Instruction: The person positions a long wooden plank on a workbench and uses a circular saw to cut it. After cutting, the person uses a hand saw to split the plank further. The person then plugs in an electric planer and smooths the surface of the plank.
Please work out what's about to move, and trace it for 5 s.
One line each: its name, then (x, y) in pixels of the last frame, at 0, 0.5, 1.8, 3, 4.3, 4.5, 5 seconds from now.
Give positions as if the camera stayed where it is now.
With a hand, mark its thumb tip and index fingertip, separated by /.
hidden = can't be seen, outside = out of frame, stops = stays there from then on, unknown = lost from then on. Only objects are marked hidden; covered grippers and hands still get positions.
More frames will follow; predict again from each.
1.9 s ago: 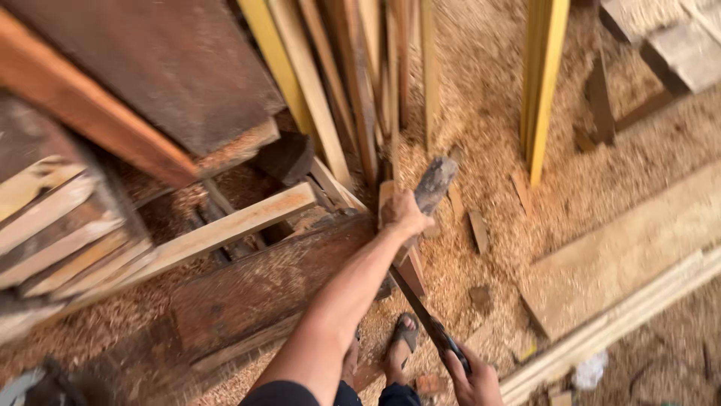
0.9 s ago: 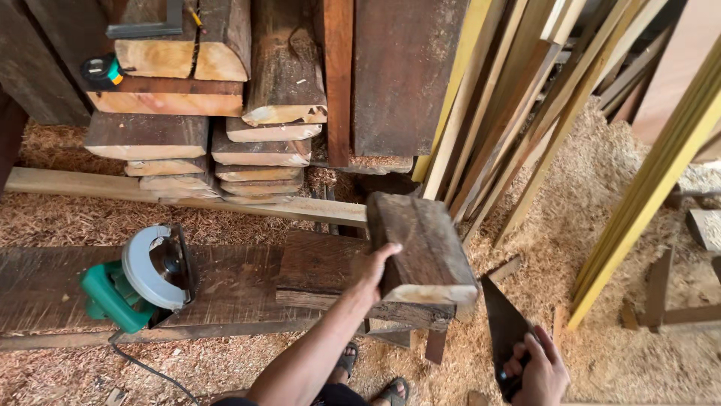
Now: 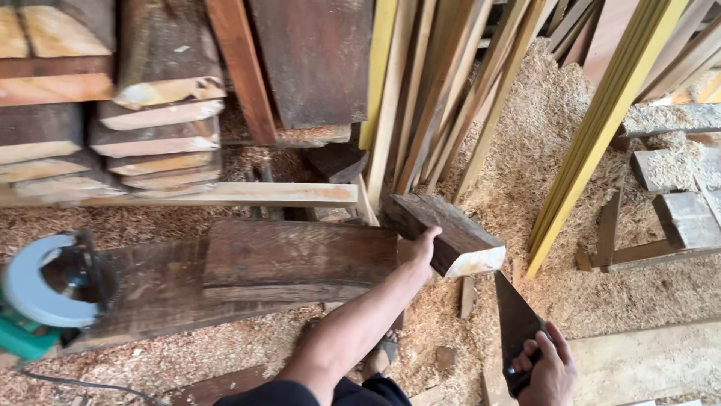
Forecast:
short dark wood offcut block: (446, 233) (402, 203) (383, 223) stops
hand saw with black handle: (518, 327) (558, 313) (132, 271) outside outside outside outside
left hand: (438, 229)/(423, 241) (416, 214)/(388, 211) (253, 246)/(256, 239) (78, 110)/(64, 81) outside outside outside
right hand: (542, 334)/(547, 322) (562, 314)/(565, 303) (287, 317)/(276, 285) (127, 63)/(139, 52) outside (51, 3)/(56, 3) (11, 303)/(10, 295)

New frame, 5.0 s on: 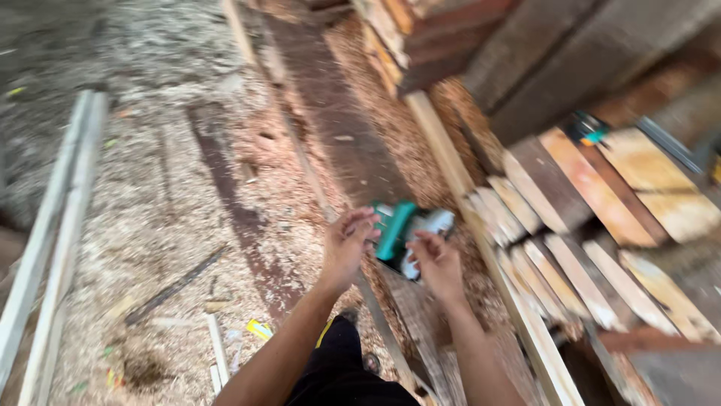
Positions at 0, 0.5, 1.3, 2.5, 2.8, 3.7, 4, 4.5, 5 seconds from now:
green circular saw with grey blade guard: (408, 235) (408, 231) (409, 232) (423, 184) stops
thick dark brown wooden plank: (503, 389) (503, 389) (503, 389) (503, 389) (503, 389) (503, 389) outside outside outside
left hand: (367, 221)/(370, 211) (330, 234)/(335, 224) (298, 240)/(301, 231) (289, 202)/(292, 196) (331, 211)/(335, 205) (487, 393)/(492, 360) (482, 385)/(473, 331) (469, 368)/(441, 320) (452, 340)/(412, 350)
right hand: (415, 243)/(415, 234) (388, 257)/(406, 243) (382, 224)/(384, 229) (397, 174)/(417, 174) (417, 226)/(417, 219) outside outside outside outside

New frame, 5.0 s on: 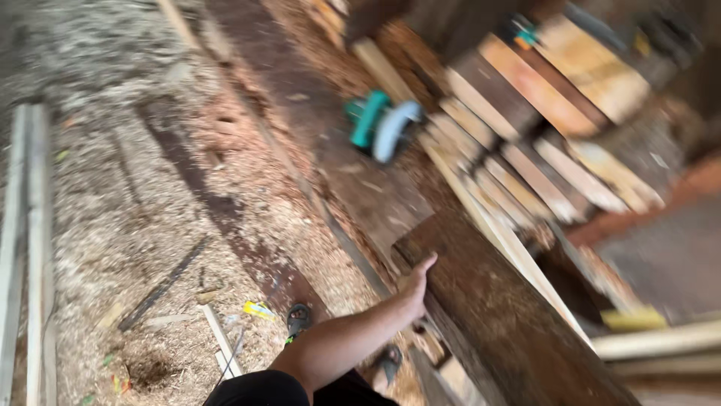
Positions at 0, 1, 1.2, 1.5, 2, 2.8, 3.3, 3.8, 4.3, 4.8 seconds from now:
thick dark brown wooden plank: (507, 321) (309, 126) (296, 100) (276, 67) (244, 26) (231, 9) (227, 5) (227, 5) hidden hidden
left hand: (433, 262)/(399, 283) (266, 107)/(275, 123) (262, 81)/(268, 102) (258, 60)/(246, 91) (236, 29)/(212, 48) (239, 28)/(208, 26) (221, 37)/(218, 44) (125, 68)/(123, 64) (5, 279)/(1, 274) outside
right hand: (562, 360)/(566, 336) (351, 145)/(362, 140) (340, 123)/(352, 126) (315, 87)/(321, 91) (280, 57)/(283, 71) (274, 31)/(286, 56) (251, 25)/(248, 31) (177, 48)/(164, 59) (24, 184)/(13, 204) outside

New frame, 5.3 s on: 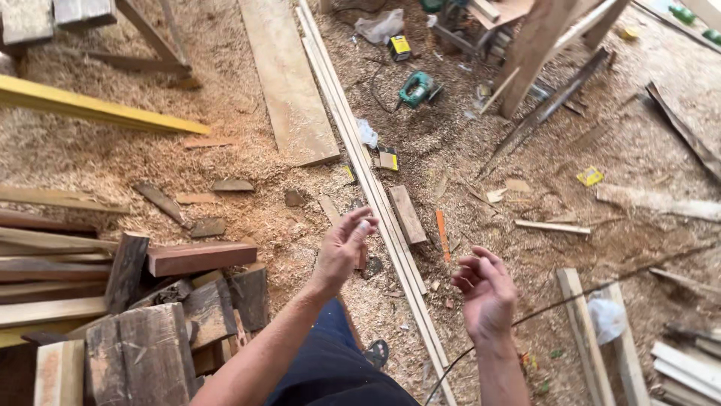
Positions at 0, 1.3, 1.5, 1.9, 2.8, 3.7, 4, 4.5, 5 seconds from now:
left hand: (364, 226)/(370, 210) (271, 12)/(274, 14) outside outside outside outside outside outside outside
right hand: (482, 261)/(476, 250) outside outside outside outside outside outside outside outside

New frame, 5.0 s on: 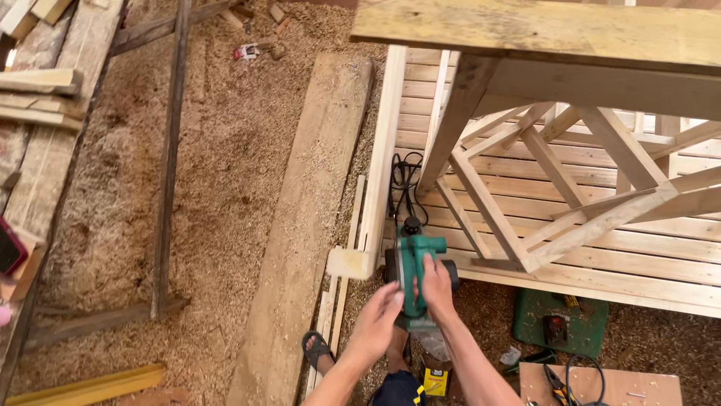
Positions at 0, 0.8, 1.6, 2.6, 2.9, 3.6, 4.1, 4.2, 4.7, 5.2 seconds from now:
green electric planer with black cord: (418, 276) (369, 387) outside outside outside outside outside outside outside outside
left hand: (398, 298)/(398, 285) (372, 402)/(376, 362) outside/(316, 359) outside outside outside outside outside outside outside
right hand: (426, 257)/(419, 269) (392, 254)/(383, 265) (373, 286)/(366, 285) (382, 370)/(397, 349) outside/(359, 386) outside (454, 273)/(455, 276) (427, 275)/(429, 276) outside outside

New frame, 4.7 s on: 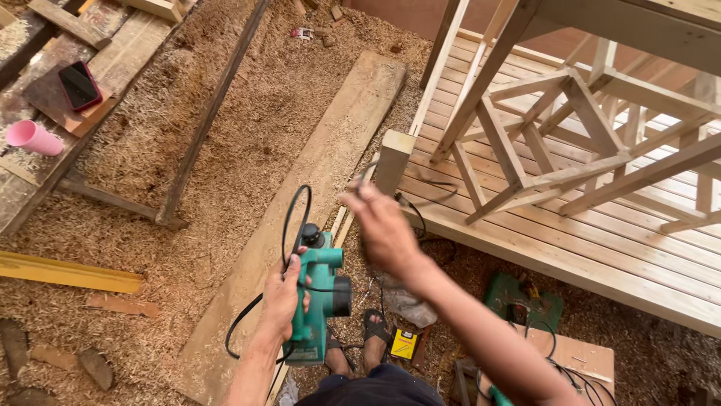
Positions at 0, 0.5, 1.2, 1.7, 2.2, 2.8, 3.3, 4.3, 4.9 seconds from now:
green electric planer with black cord: (313, 295) (316, 315) outside outside outside outside outside hidden hidden
left hand: (297, 258)/(307, 251) (320, 273)/(322, 264) outside outside outside outside outside unknown
right hand: (367, 213)/(343, 193) (323, 273)/(288, 243) (243, 190)/(244, 192) (186, 202)/(192, 210) (3, 313)/(15, 329) outside unknown

